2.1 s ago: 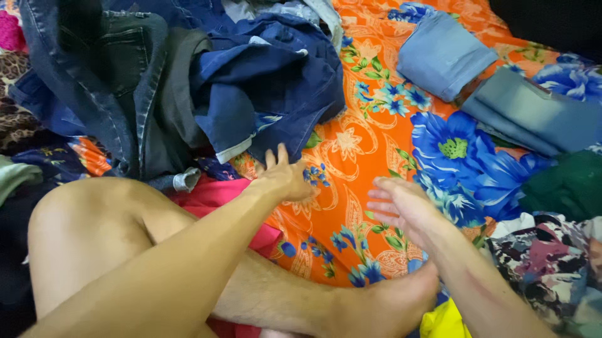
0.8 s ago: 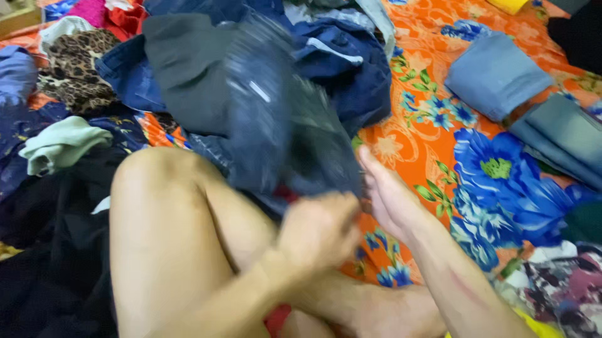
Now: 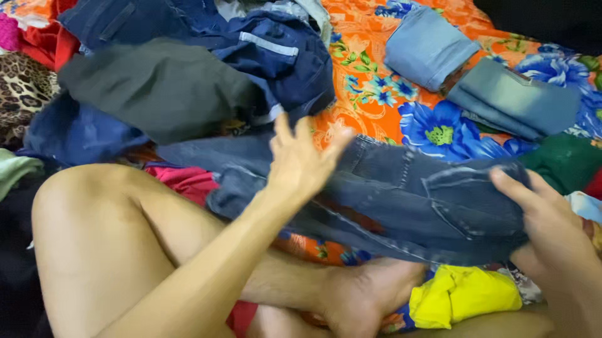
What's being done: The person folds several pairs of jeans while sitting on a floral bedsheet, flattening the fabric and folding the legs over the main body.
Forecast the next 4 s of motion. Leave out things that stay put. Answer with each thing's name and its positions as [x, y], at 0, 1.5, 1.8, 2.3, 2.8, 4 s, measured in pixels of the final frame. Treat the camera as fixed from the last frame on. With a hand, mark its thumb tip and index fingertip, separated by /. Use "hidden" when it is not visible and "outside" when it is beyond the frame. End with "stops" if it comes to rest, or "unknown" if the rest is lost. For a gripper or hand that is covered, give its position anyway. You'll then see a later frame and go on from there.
dark faded jeans: [386, 197] [385, 216] [390, 206] [388, 212] [382, 218] [369, 235]
folded light blue jeans: [428, 49] [428, 49] [434, 45] [458, 38] [538, 55] [525, 66]
left hand: [356, 155]/[312, 126] [378, 168]/[365, 183] [370, 170]/[353, 185] [368, 171]/[352, 187] [365, 175]/[346, 189] [377, 185]/[365, 207]
right hand: [497, 196]/[488, 172] [444, 75]/[430, 107] [443, 50]/[423, 82] [470, 61]/[469, 60] [548, 85]/[549, 81] [414, 195]/[418, 198]

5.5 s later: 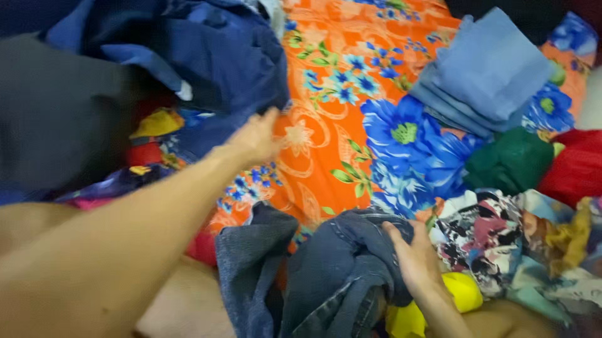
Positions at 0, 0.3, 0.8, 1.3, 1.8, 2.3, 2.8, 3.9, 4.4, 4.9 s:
dark faded jeans: [334, 272] [331, 272] [350, 279] [360, 268] [352, 271] [358, 255] [357, 227] [335, 285] [369, 128] [356, 137]
navy blue jeans with light cuffs: [202, 66] [204, 48] [212, 82] stops
left hand: [283, 144]/[281, 119] [223, 119]/[198, 86] [314, 268]/[310, 257] [333, 199]/[327, 210] [279, 250]/[258, 224] [262, 193]/[251, 166] [273, 217]/[267, 213] [218, 203]/[211, 217] [260, 52]/[257, 59] [259, 207]/[260, 201]
right hand: [388, 227]/[402, 227] [390, 227]/[413, 227] [392, 231]/[404, 235] [413, 236]/[407, 232] [444, 232]/[432, 232] [464, 231]/[448, 218] [435, 231]/[426, 237] [440, 270]/[422, 265] [450, 126]/[457, 132] [334, 223]/[347, 215]

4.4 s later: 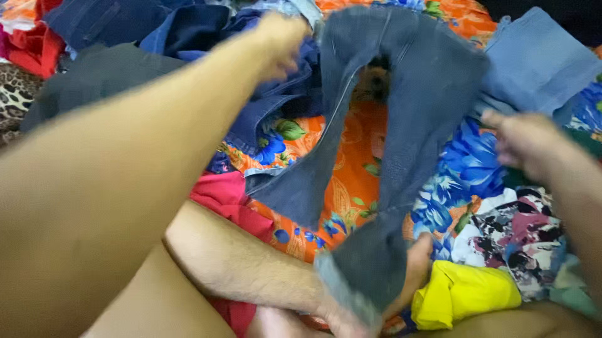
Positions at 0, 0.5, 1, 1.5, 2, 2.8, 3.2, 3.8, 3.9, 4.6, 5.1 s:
dark faded jeans: [400, 113] [387, 120] [359, 138] [351, 141] [342, 136] [352, 137] [351, 139] [362, 137] [364, 137] [367, 125] [366, 128]
left hand: [305, 46]/[302, 52] [295, 181]/[296, 177] [284, 191]/[273, 182] [243, 229]/[272, 215] [264, 225]/[259, 221] [262, 225]/[252, 220] [249, 235]/[257, 230] [255, 247]/[253, 241] [256, 242]/[254, 238] [280, 187]/[277, 189] [283, 190]/[278, 188]
right hand: [483, 115]/[492, 123] [362, 196]/[376, 196] [344, 198]/[326, 200] [327, 253]/[318, 220] [331, 249]/[327, 246] [318, 247]/[324, 240] [316, 253]/[309, 241] [311, 266]/[310, 248] [312, 262]/[311, 252] [321, 212]/[341, 202] [320, 211]/[338, 208]

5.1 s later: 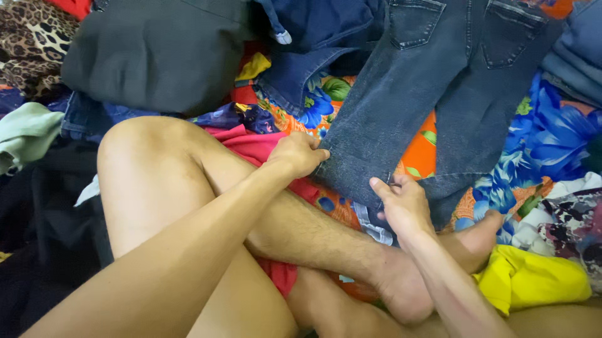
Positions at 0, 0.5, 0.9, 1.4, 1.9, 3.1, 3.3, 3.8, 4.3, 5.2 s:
dark faded jeans: [433, 94] [432, 96] [432, 93] [432, 92] [432, 94] [439, 93] [435, 95] [437, 98] [438, 98] [445, 114]
left hand: [328, 159]/[321, 156] [325, 160]/[319, 156] [324, 160]/[319, 156] [324, 160]/[316, 155] [323, 159]/[307, 152] [350, 140]/[346, 144] [347, 141]/[338, 151] [348, 143]/[333, 144] [361, 179]/[363, 142] [419, 245]/[404, 215]
right hand: [369, 184]/[386, 183] [371, 185]/[385, 189] [371, 185]/[388, 187] [380, 181]/[389, 188] [347, 196]/[356, 179] [400, 155]/[402, 162] [395, 155]/[403, 166] [397, 160]/[414, 159] [363, 170]/[381, 148] [475, 229]/[482, 222]

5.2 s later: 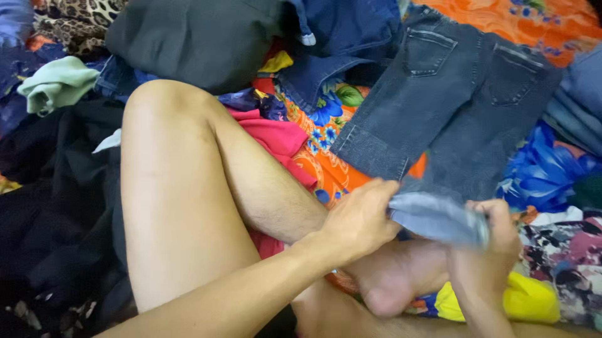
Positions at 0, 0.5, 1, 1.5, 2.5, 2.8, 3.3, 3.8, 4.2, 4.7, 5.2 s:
dark faded jeans: [442, 117] [441, 117] [448, 115] [446, 137] [444, 138] [445, 139] [444, 138] [459, 130] [465, 129] [462, 133] [458, 133]
left hand: [403, 229]/[393, 203] [409, 236]/[421, 231] [421, 242]/[423, 238] [410, 254]/[405, 245] [412, 237]/[383, 244] [405, 239]/[383, 243] [404, 240]/[399, 238] [400, 251]/[399, 246] [455, 224]/[456, 216] [435, 219]/[425, 221] [436, 220]/[416, 227]
right hand: [457, 229]/[465, 223] [442, 267]/[450, 274] [458, 264]/[463, 263] [478, 278]/[494, 309] [478, 261]/[469, 269] [473, 260]/[469, 279] [454, 283]/[469, 247] [471, 275]/[472, 257] [535, 233]/[528, 250] [510, 240]/[510, 244] [505, 243]/[503, 250]

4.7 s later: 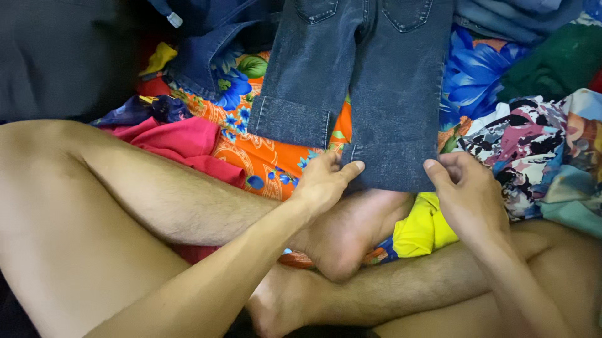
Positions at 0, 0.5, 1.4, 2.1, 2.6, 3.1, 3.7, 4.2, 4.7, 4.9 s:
dark faded jeans: [357, 70] [356, 72] [355, 73] [348, 71] [344, 67] [349, 57] [356, 70] [351, 62] [340, 56] [340, 56]
left hand: [361, 169]/[354, 173] [363, 169]/[345, 183] [382, 146]/[377, 162] [376, 167]/[356, 166] [353, 214]/[372, 179] [357, 147]/[364, 140] [364, 137]/[352, 132] [362, 173]/[373, 132] [307, 159]/[311, 132] [274, 151]/[285, 127]
right hand: [431, 166]/[437, 169] [433, 169]/[436, 175] [421, 145]/[427, 165] [420, 161]/[435, 171] [422, 200]/[414, 169] [426, 157]/[428, 151] [417, 142]/[434, 142] [386, 158]/[399, 128] [375, 181]/[379, 142] [370, 179]/[382, 145]

